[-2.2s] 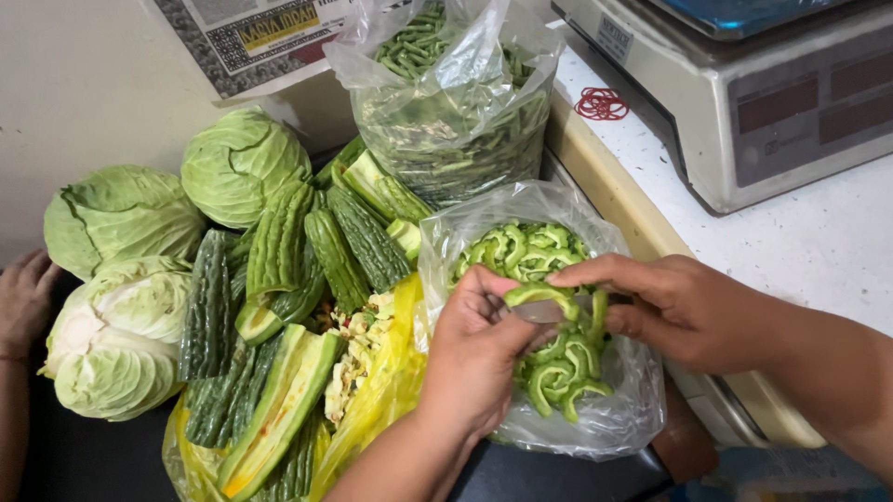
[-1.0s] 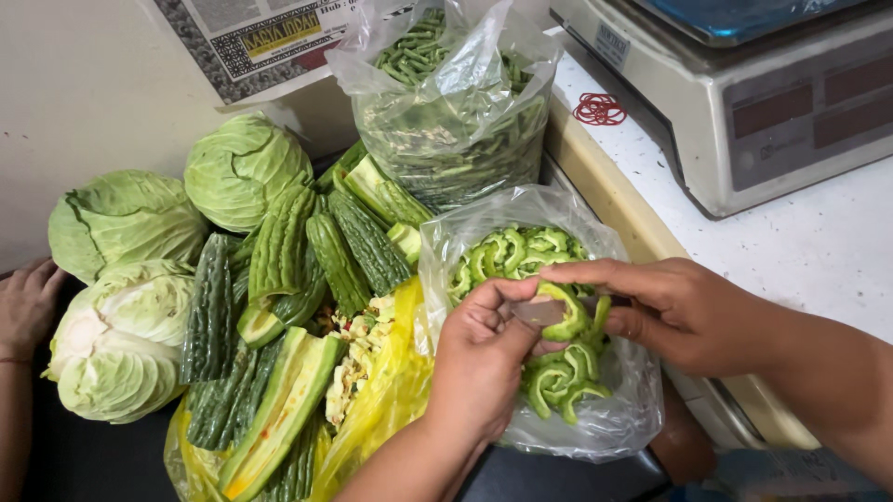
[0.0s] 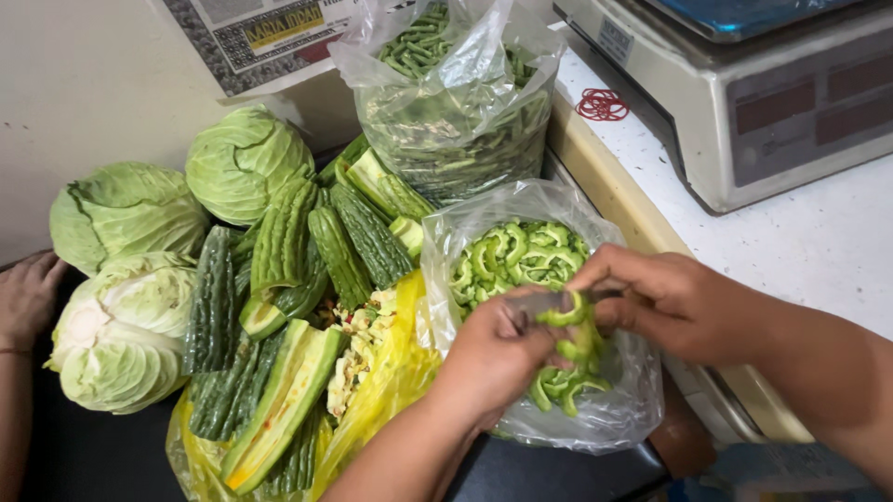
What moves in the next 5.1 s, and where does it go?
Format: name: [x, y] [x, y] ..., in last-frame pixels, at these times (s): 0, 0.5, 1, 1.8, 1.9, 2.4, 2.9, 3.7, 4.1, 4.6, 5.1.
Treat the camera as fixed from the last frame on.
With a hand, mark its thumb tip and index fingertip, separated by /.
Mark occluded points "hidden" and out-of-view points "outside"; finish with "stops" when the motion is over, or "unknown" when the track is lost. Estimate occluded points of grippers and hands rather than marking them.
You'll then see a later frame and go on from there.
small paring knife: [555, 301] [556, 278] [559, 282] [549, 302] [550, 302] [557, 303] [557, 305] [552, 302] [552, 302] [558, 291] [564, 287]
short bitter gourd piece: [541, 315] [502, 265] [505, 267] [512, 279] [512, 279] [523, 286] [514, 284] [518, 288] [532, 291] [530, 273] [539, 285]
left hand: [562, 335]/[576, 310] [510, 274]/[493, 251] [510, 279]/[488, 253] [515, 286]/[488, 269] [517, 288]/[491, 273] [525, 294]/[501, 281] [517, 290]/[491, 278] [522, 300]/[495, 290] [537, 302]/[513, 288] [509, 289]/[502, 273] [540, 303]/[541, 285]
right hand: [594, 316]/[571, 299] [596, 310]/[565, 239] [588, 312]/[548, 244] [566, 317]/[526, 251] [575, 319]/[532, 250] [585, 319]/[544, 260] [578, 322]/[537, 255] [573, 318]/[533, 264] [582, 319]/[550, 277] [587, 311]/[553, 252] [592, 310]/[558, 262]

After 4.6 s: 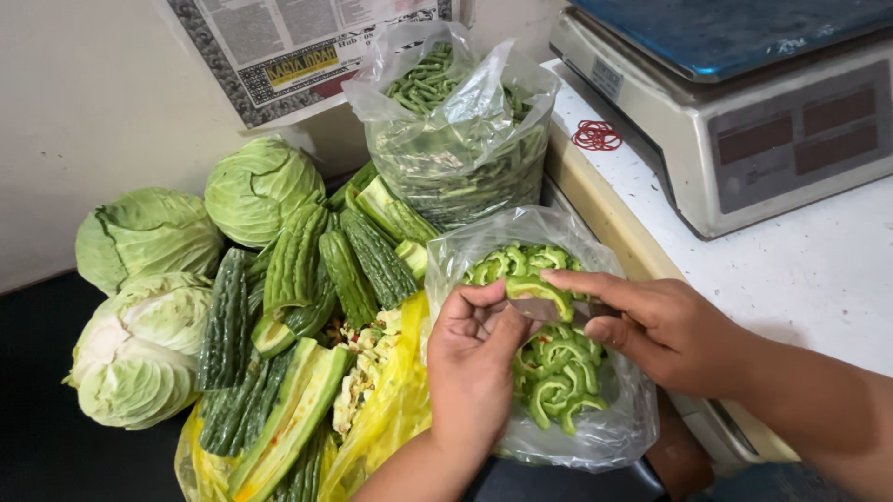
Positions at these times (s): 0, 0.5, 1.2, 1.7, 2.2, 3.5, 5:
small paring knife: [561, 311] [566, 307] [554, 329] [546, 316] [544, 317] [540, 325] [538, 317]
short bitter gourd piece: [533, 293] [542, 305] [517, 294] [521, 296] [527, 299] [541, 324] [383, 319]
left hand: [513, 309]/[507, 293] [543, 322]/[544, 305] [515, 302]/[495, 299] [517, 307]/[497, 302] [521, 312]/[503, 301] [532, 332]/[538, 312] [384, 325]/[371, 311]
right hand: [589, 330]/[555, 274] [593, 330]/[560, 283] [577, 346]/[538, 273] [572, 332]/[538, 270] [575, 333]/[540, 275] [573, 334]/[540, 296] [527, 350]/[533, 312]

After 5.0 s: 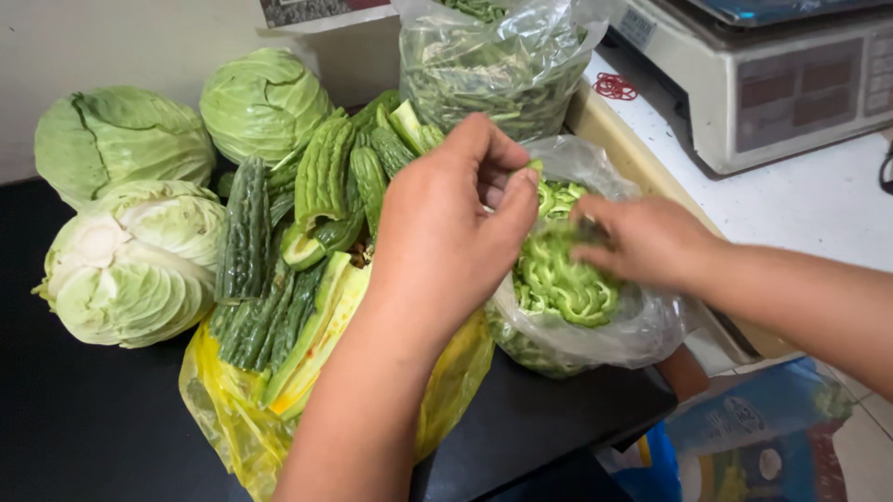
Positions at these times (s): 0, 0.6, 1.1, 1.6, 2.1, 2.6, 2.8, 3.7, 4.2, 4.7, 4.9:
small paring knife: [586, 230] [605, 212] [624, 184] [595, 169] [579, 204] [588, 200] [586, 202] [595, 210] [604, 198] [601, 200] [593, 204]
short bitter gourd piece: [532, 170] [570, 187] [576, 193] [548, 179] [549, 178] [557, 181] [558, 184] [578, 197] [576, 172] [583, 184] [590, 192]
left hand: [535, 175]/[516, 164] [575, 193]/[566, 160] [581, 196]/[570, 164] [558, 184]/[530, 167] [551, 184]/[527, 169] [558, 186]/[531, 176] [562, 188]/[536, 177] [578, 200]/[565, 187] [561, 177]/[547, 163] [569, 191]/[559, 177] [579, 197]/[569, 181]
right hand: [574, 260]/[579, 226] [595, 233]/[564, 185] [634, 218]/[609, 162] [630, 190]/[583, 153] [609, 218]/[567, 167] [616, 211]/[577, 166] [618, 217]/[575, 171] [631, 222]/[599, 203] [638, 212]/[603, 167] [629, 213]/[598, 172] [625, 217]/[604, 184]

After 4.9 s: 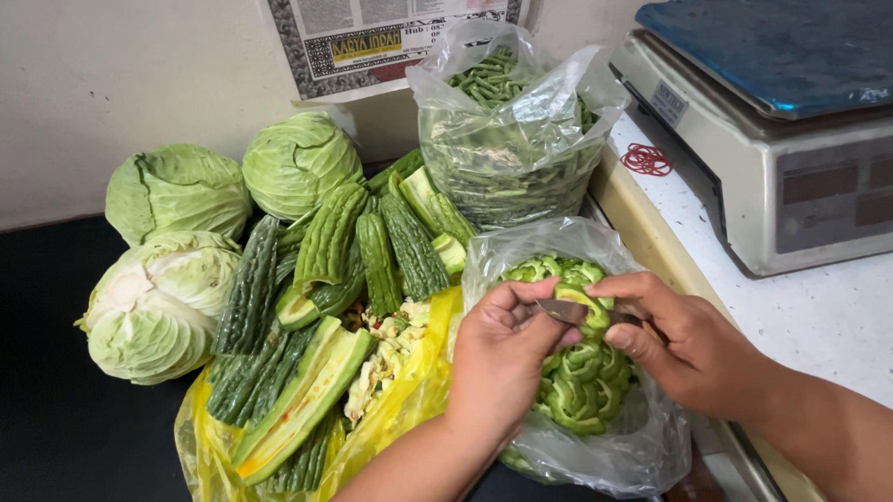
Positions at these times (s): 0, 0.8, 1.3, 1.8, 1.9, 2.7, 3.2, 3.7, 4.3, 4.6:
small paring knife: [580, 312] [584, 316] [582, 318] [586, 285] [585, 291] [583, 298] [582, 308] [571, 310] [578, 309] [604, 307]
short bitter gourd piece: [573, 303] [575, 308] [579, 322] [562, 301] [549, 296] [564, 288] [568, 295] [576, 305] [585, 314] [588, 315]
left hand: [560, 308]/[555, 287] [563, 313]/[570, 289] [573, 320]/[577, 314] [562, 307]/[553, 283] [543, 296]/[531, 276] [553, 300]/[535, 273] [553, 305]/[549, 285] [562, 309]/[567, 297] [570, 318]/[578, 316] [580, 327]/[585, 316]
right hand: [613, 333]/[595, 291] [625, 341]/[592, 294] [618, 341]/[582, 297] [624, 304]/[580, 264] [619, 316]/[577, 284] [609, 324]/[572, 278] [612, 329]/[578, 288] [603, 333]/[567, 288] [614, 330]/[587, 302] [616, 314]/[595, 303]

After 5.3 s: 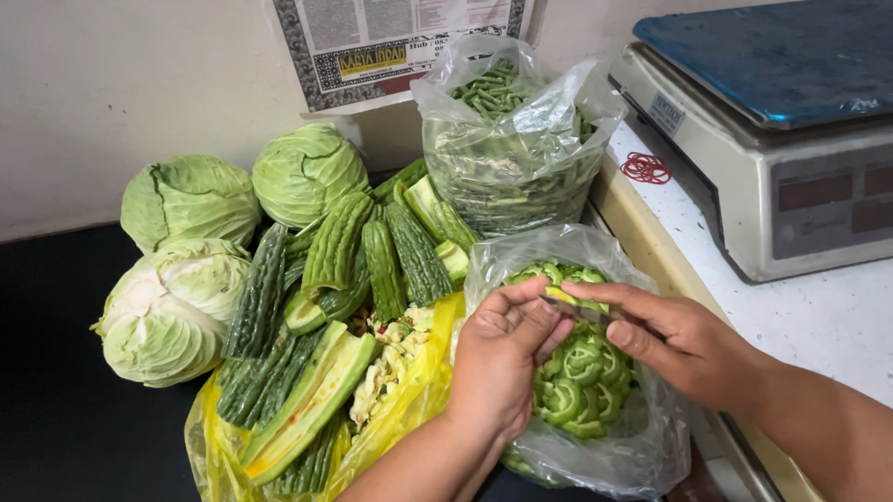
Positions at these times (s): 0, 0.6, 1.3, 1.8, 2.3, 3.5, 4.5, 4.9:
small paring knife: [583, 312] [594, 318] [615, 304] [614, 284] [621, 257] [609, 243] [588, 320] [586, 336]
short bitter gourd piece: [561, 296] [579, 309] [599, 317] hidden hidden hidden hidden hidden
dark green bitter gourd half: [417, 254] [417, 254] [417, 254] [417, 254] [417, 254] [455, 229] [534, 312] [540, 322]
left hand: [547, 307]/[544, 286] [571, 318]/[574, 298] [594, 333]/[594, 314] [596, 326]/[587, 316] [603, 341]/[572, 338] [444, 266]/[448, 198] [562, 329]/[538, 288] [565, 343]/[538, 294]
right hand: [610, 332]/[574, 291] [614, 333]/[580, 304] [638, 308]/[612, 303] [635, 289]/[617, 291] [649, 263]/[619, 260] [634, 262]/[602, 255] [628, 342]/[590, 304] [621, 353]/[579, 303]

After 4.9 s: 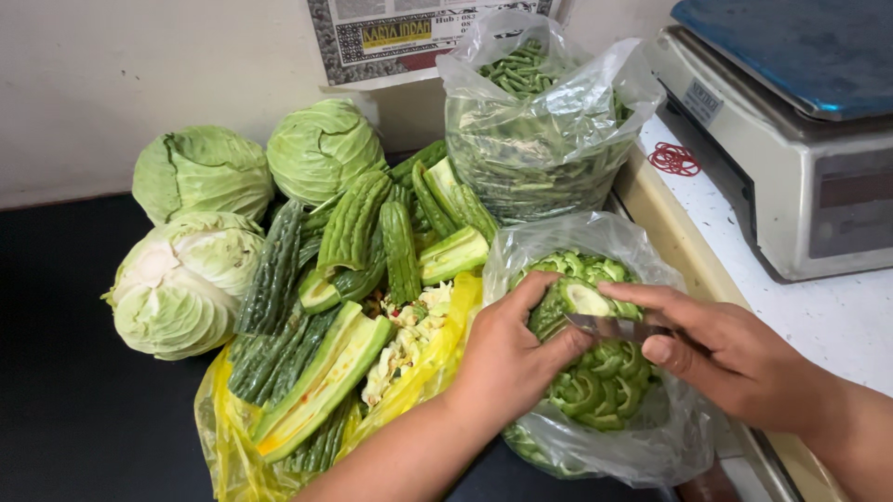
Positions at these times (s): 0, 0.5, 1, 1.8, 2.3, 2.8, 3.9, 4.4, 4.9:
small paring knife: [614, 328] [615, 338] [617, 345] [618, 356] [633, 337] [626, 346] [627, 356] [627, 357] [629, 310]
dark green bitter gourd half: [567, 311] [580, 325] [584, 332] [593, 368] [601, 349] [607, 360] [593, 394] [593, 401] [618, 379]
left hand: [593, 334]/[565, 283] [608, 352]/[596, 307] [622, 365]/[613, 324] [628, 393]/[632, 361] [629, 388]/[596, 308] [627, 404]/[612, 331] [588, 402]/[633, 411] [585, 401]/[624, 429] [634, 428]/[645, 385]
right hand: [652, 347]/[608, 293] [645, 353]/[606, 293] [642, 356]/[606, 300] [648, 368]/[603, 317] [679, 354]/[619, 297] [669, 359]/[612, 309] [666, 371]/[597, 334] [660, 365]/[609, 353] [661, 321]/[617, 326]

